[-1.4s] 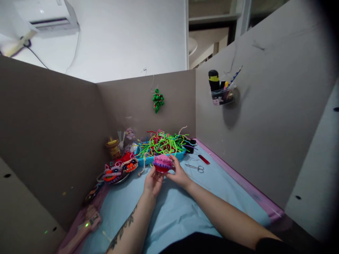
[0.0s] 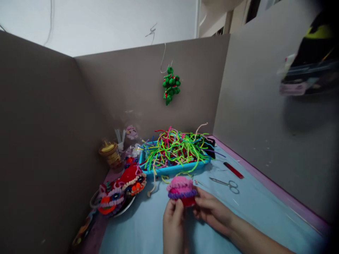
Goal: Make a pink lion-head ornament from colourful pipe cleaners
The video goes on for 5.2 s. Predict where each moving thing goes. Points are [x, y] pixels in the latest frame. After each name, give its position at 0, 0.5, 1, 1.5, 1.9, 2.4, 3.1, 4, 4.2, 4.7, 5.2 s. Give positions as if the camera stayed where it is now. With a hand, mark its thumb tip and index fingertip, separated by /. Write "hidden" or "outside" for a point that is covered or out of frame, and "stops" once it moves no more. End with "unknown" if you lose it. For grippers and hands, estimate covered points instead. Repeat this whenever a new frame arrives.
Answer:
pink and purple lion-head ornament: [182, 190] [186, 188] [178, 206] [177, 206] [178, 203] [182, 207] [182, 211] [181, 213] stops
blue pipe cleaner: hidden hidden hidden hidden hidden hidden hidden [142, 151] [147, 139] [173, 156] [176, 248]
left hand: [182, 200]/[184, 199] [190, 201]/[190, 199] [169, 203]/[149, 184] [176, 215]/[174, 200] [173, 210]/[177, 196] [182, 219]/[181, 196] [183, 227]/[181, 201] [183, 227]/[179, 200] [184, 227]/[180, 202] [170, 207]/[163, 188] [174, 207]/[173, 203]
right hand: [193, 200]/[187, 188] [196, 197]/[190, 180] [196, 208]/[188, 188] [191, 210]/[182, 193] [190, 206]/[187, 205] [176, 187]/[174, 186] [159, 152]/[156, 151] [142, 149]/[140, 147] [139, 130]/[136, 127] [137, 175]/[133, 171] [185, 203]/[175, 187]

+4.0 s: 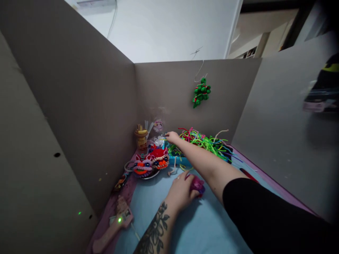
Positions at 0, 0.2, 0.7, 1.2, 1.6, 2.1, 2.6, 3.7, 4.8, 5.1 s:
blue pipe cleaner: [166, 140] [173, 130] [208, 130] [194, 203] [183, 209] [193, 181] [200, 181] [201, 181] [195, 175] [183, 167]
small metal scissors: [241, 183] [241, 183] [241, 183] [241, 183] [241, 183] [241, 183] [241, 183] [240, 190] [264, 203] [264, 203]
left hand: [199, 194]/[197, 177] [200, 195]/[198, 178] [192, 176]/[187, 163] [197, 174]/[193, 176] [194, 178]/[192, 183] [191, 178]/[193, 179] [194, 181]/[196, 181] [197, 181]/[199, 181] [191, 176]/[193, 176] [180, 168]/[181, 167]
right hand: [167, 138]/[165, 136] [169, 121]/[166, 119] [182, 138]/[176, 137] [204, 177]/[196, 165] [204, 180]/[199, 177] [203, 183]/[200, 184] [215, 171]/[211, 170] [240, 182]/[239, 184] [225, 205]/[217, 203] [223, 192]/[216, 190]

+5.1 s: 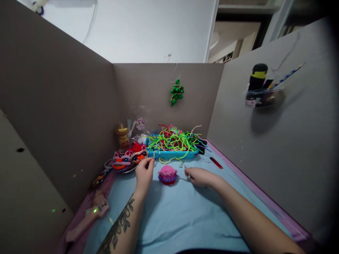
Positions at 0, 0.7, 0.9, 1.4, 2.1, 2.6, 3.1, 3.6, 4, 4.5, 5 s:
blue pipe cleaner: [156, 159] [164, 165] [165, 164] [164, 163] [164, 161] [163, 162] [164, 162] [164, 164] [162, 163] [160, 162] [157, 161]
yellow pipe cleaner: hidden hidden hidden hidden [157, 130] [156, 146] [156, 152] [156, 157] [155, 155] [153, 151] [153, 143]
left hand: [153, 160]/[155, 160] [162, 166]/[164, 166] [162, 166]/[165, 166] [162, 166]/[165, 165] [161, 165]/[163, 164] [160, 165]/[163, 164] [161, 166]/[164, 165] [162, 167]/[165, 166] [164, 169]/[168, 170] [166, 172]/[171, 173] [155, 162]/[157, 161]
right hand: [192, 178]/[187, 177] [171, 149]/[171, 152] [171, 143]/[168, 144] [170, 142]/[167, 140] [173, 130]/[169, 128] [178, 131]/[176, 131] [174, 129]/[173, 125] [167, 154]/[156, 154] [162, 167]/[155, 164] [161, 151]/[160, 151] [164, 148]/[158, 144]

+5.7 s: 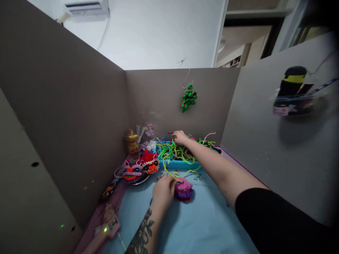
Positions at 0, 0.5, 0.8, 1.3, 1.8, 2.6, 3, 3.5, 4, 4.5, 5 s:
blue pipe cleaner: [151, 202] [149, 201] [149, 202] [159, 206] [169, 211] [169, 211] [169, 211] [169, 211] [179, 206] hidden hidden
red pipe cleaner: [172, 135] [180, 121] [182, 118] [162, 119] [138, 159] [145, 173] [138, 173] [139, 174] [141, 175] [141, 174] [146, 172]
yellow pipe cleaner: [166, 167] [166, 167] [166, 167] [166, 167] [166, 167] [166, 167] [166, 167] [163, 177] [175, 163] hidden hidden
left hand: [174, 183]/[176, 184] [173, 182]/[176, 183] [171, 182]/[175, 182] [166, 178]/[169, 176] [163, 169]/[159, 165] [149, 167]/[152, 169] [142, 166]/[146, 170] [142, 166]/[146, 170] [142, 166]/[145, 170] [144, 166]/[147, 170] [150, 165]/[151, 167]
right hand: [176, 139]/[173, 136] [175, 120]/[178, 114] [178, 103]/[186, 91] [166, 124]/[162, 120] [148, 168]/[136, 163] [149, 165]/[137, 163] [182, 171]/[167, 170] [167, 172]/[162, 172] [175, 161]/[174, 160] [174, 141]/[173, 138] [176, 149]/[169, 142]

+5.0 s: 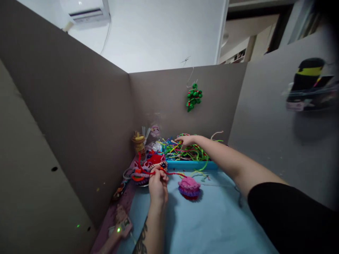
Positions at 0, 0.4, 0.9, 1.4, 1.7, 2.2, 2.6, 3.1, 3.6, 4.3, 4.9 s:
red pipe cleaner: [155, 173] [169, 195] [188, 200] [183, 203] [181, 204] [203, 240] [199, 237] [200, 238] [209, 237] [207, 237] [205, 237]
left hand: [159, 166]/[160, 168] [176, 174]/[176, 188] [200, 197]/[193, 203] [200, 195]/[197, 203] [198, 192]/[194, 203] [202, 195]/[203, 199] [196, 190]/[196, 194] [200, 192]/[200, 197] [210, 193]/[207, 196] [208, 191]/[206, 193] [210, 193]/[204, 196]
right hand: [183, 149]/[175, 142] [199, 159]/[194, 154] [214, 189]/[207, 183] [209, 192]/[203, 186] [212, 186]/[207, 183] [202, 192]/[200, 196] [201, 189]/[196, 186] [201, 191]/[198, 192] [207, 187]/[204, 190] [208, 188]/[203, 189] [205, 188]/[206, 191]

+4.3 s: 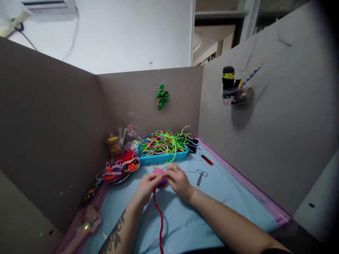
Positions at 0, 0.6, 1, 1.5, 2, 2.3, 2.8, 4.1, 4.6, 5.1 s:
red pipe cleaner: [161, 214] [159, 214] [161, 215] [164, 217] [163, 216] [167, 215] [167, 215] [167, 217] [170, 217] [172, 218]

